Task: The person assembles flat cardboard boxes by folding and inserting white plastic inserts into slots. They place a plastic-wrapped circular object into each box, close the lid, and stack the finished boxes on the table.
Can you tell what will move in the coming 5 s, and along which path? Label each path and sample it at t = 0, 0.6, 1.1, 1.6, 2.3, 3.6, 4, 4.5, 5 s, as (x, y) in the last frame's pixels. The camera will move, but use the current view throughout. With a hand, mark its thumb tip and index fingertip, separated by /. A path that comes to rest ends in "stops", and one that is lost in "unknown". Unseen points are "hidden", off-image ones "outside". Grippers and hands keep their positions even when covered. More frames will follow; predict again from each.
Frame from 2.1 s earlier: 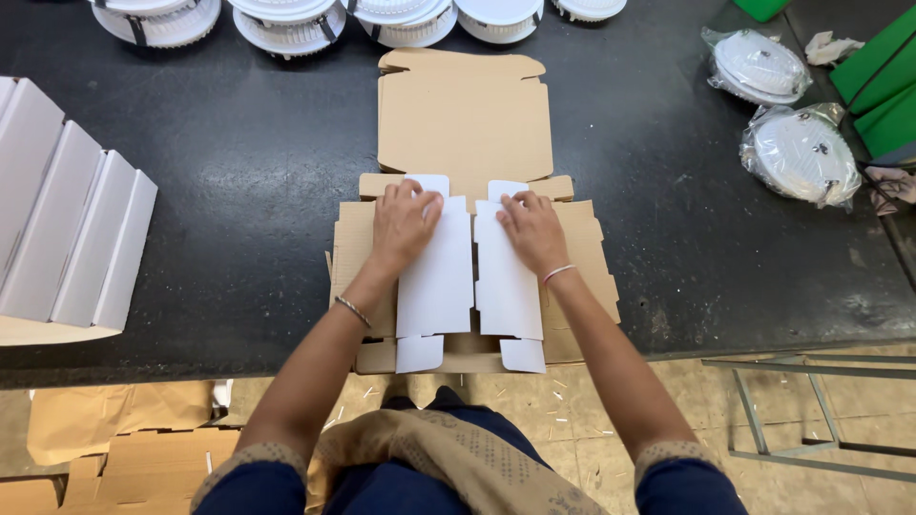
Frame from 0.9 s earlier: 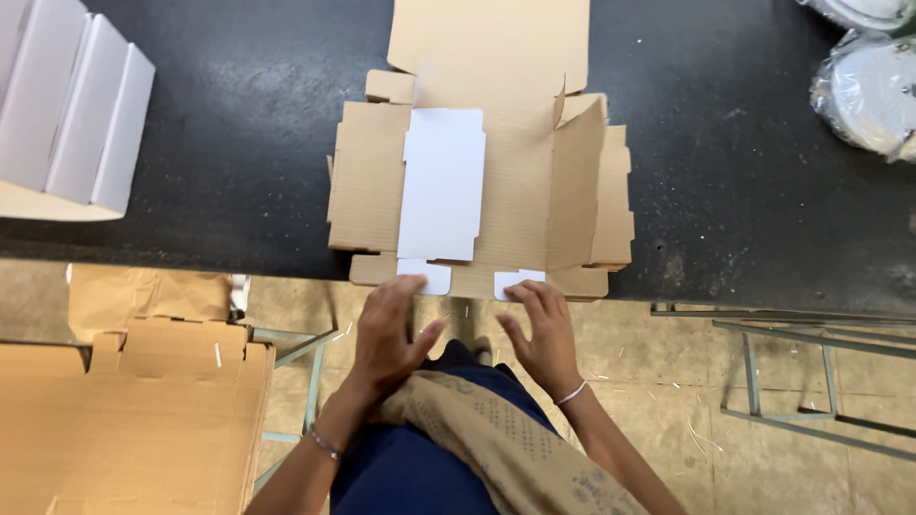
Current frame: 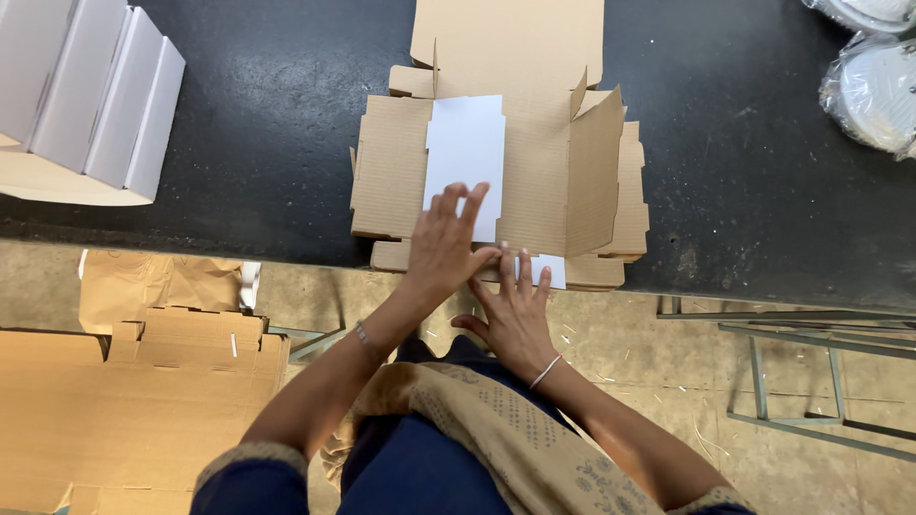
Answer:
white and brown folding cardboard box: (512, 150) (499, 152) (500, 135) (503, 133) (511, 141) (481, 145) (482, 171) (489, 160) (495, 151)
left hand: (493, 250)/(482, 187) (395, 208)/(367, 179) (338, 158)/(361, 141) (394, 44)/(437, 54) (454, 87)/(456, 69) (396, 65)/(415, 88) (398, 95)/(419, 116) (405, 94)/(421, 121) (391, 104)/(420, 132)
right hand: (454, 320)/(467, 266) (474, 299)/(478, 260) (502, 261)/(491, 249) (505, 264)/(492, 253) (498, 276)/(481, 228) (482, 263)/(480, 258) (491, 317)/(476, 305) (502, 263)/(491, 250) (493, 289)/(484, 259)

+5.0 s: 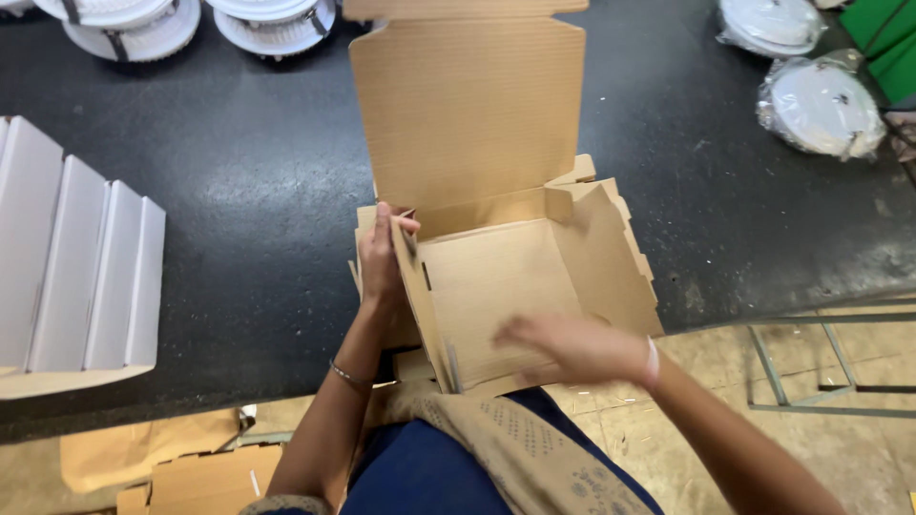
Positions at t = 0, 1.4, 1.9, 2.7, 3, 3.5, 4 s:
white and brown folding cardboard box: (487, 229) (503, 202) (508, 183) (519, 185) (498, 176) (494, 171) (520, 193)
left hand: (380, 210)/(413, 229) (453, 221)/(411, 193) (443, 252)/(406, 246) (508, 275)/(492, 264) (378, 176)/(400, 139) (506, 262)/(498, 243) (530, 303)/(491, 294)
right hand: (525, 375)/(507, 344) (515, 323)/(526, 303) (527, 299)/(519, 275) (528, 283)/(537, 274) (612, 266)/(600, 246) (580, 231)/(574, 231) (606, 254)/(585, 234)

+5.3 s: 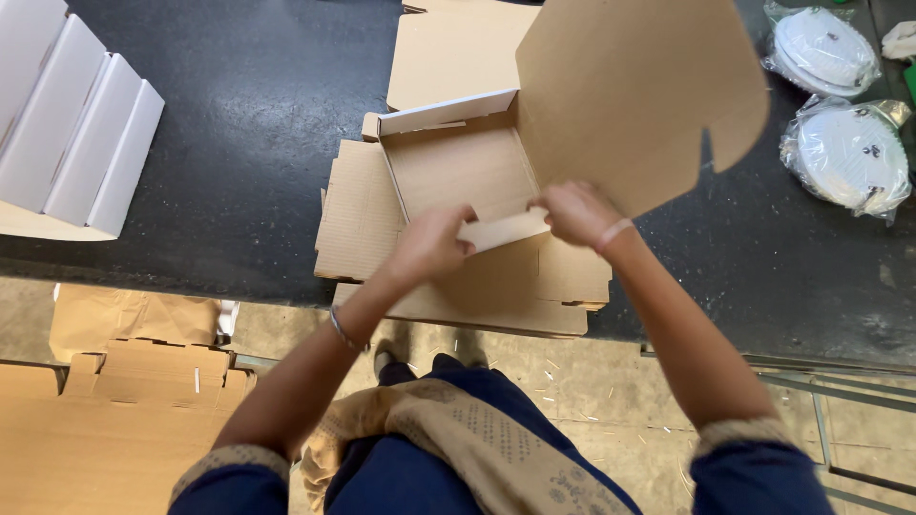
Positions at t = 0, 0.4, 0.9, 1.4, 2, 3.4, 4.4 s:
white and brown folding cardboard box: (494, 157) (488, 155) (489, 168) (505, 159) (455, 163) (493, 140) (493, 180)
plastic-wrapped round white light: (847, 157) (847, 157) (847, 157) (847, 157) (854, 153) (500, 219) (500, 219)
left hand: (471, 251)/(472, 221) (466, 237)/(468, 201) (491, 249)/(475, 248) (552, 248)/(546, 239) (507, 275)/(493, 215) (373, 155)/(333, 116) (396, 144)/(423, 143)
right hand: (555, 221)/(534, 211) (540, 199)/(506, 182) (512, 247)/(509, 235) (561, 230)/(563, 216) (828, 218)/(856, 184) (567, 147)/(582, 134) (599, 184)/(578, 158)

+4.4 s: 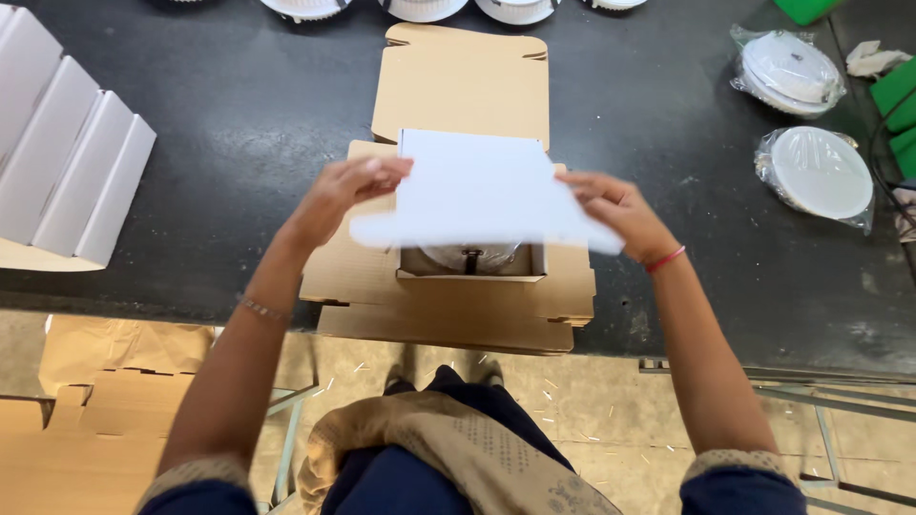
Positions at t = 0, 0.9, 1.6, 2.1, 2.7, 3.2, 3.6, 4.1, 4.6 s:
white and brown folding cardboard box: (475, 200) (476, 193) (487, 101) (493, 96) (484, 109) stops
left hand: (379, 169)/(405, 167) (410, 216)/(368, 131) outside outside (403, 73)/(402, 57) (394, 103)/(379, 81) (376, 133)/(375, 133) (383, 146)/(383, 146) (337, 256)/(348, 261)
right hand: (576, 201)/(556, 178) (575, 220)/(578, 168) (617, 37)/(614, 30) (606, 41)/(608, 17) (582, 107)/(590, 70) (576, 92)/(589, 76) (579, 90)/(588, 75) (539, 182)/(551, 163) (653, 276)/(655, 278)

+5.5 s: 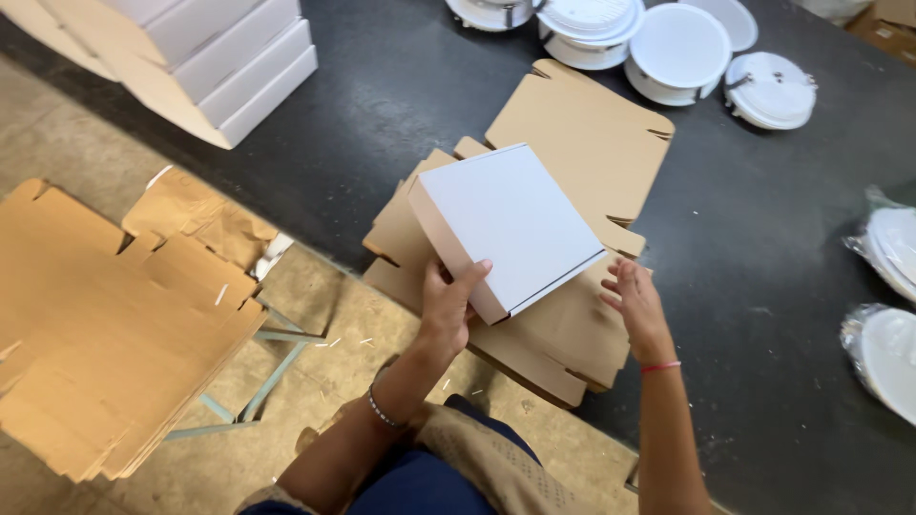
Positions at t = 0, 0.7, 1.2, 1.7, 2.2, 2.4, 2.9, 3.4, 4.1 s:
white and brown folding cardboard box: (507, 229) outside outside outside hidden hidden hidden hidden hidden
white and brown folding cardboard box: (572, 186) (572, 186) (572, 186) (572, 186) (572, 186) (572, 186) (521, 237) (519, 231) (527, 231)
left hand: (485, 264)/(462, 247) outside outside (206, 10)/outside (354, 183)/(342, 147) (376, 198)/(376, 171) (368, 238)/(372, 220) (377, 228)/(374, 217) (391, 243)/(399, 235)
right hand: (628, 259)/(613, 258) outside outside outside (482, 198)/(505, 180) (538, 267)/(577, 251) (594, 371)/(634, 372) (610, 367)/(627, 361) (621, 373)/(613, 346)

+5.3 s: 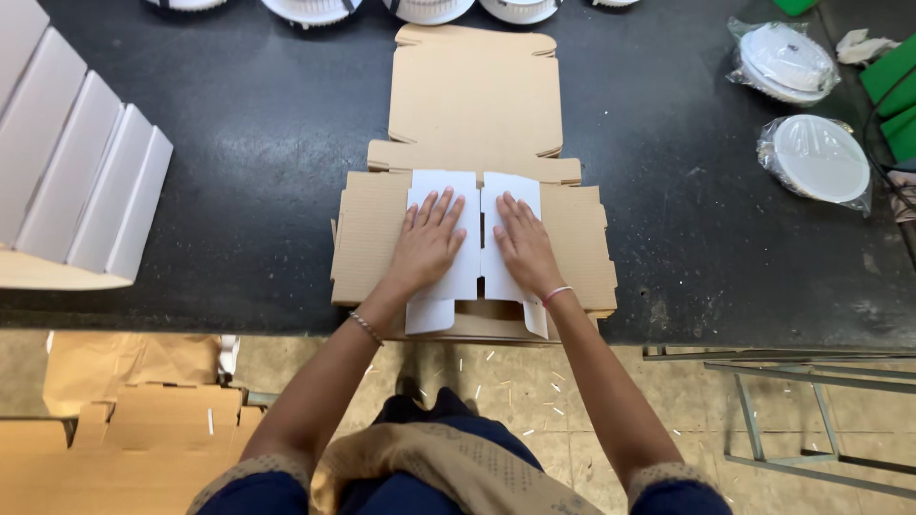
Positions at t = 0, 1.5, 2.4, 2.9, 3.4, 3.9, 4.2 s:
white and brown folding cardboard box: (477, 200) (470, 197) (474, 218) (476, 224) (474, 220) (478, 218) (480, 226)
left hand: (464, 231)/(461, 196) (457, 184)/(448, 180) (299, 307)/(318, 297) (499, 360)/(491, 317) (518, 367)/(511, 324) (518, 360)/(513, 324) (489, 354)/(483, 303)
right hand: (497, 229)/(500, 200) (497, 183)/(504, 174) (643, 288)/(609, 289) (509, 364)/(513, 342) (490, 307)/(490, 268) (567, 299)/(561, 284) (591, 322)/(596, 302)

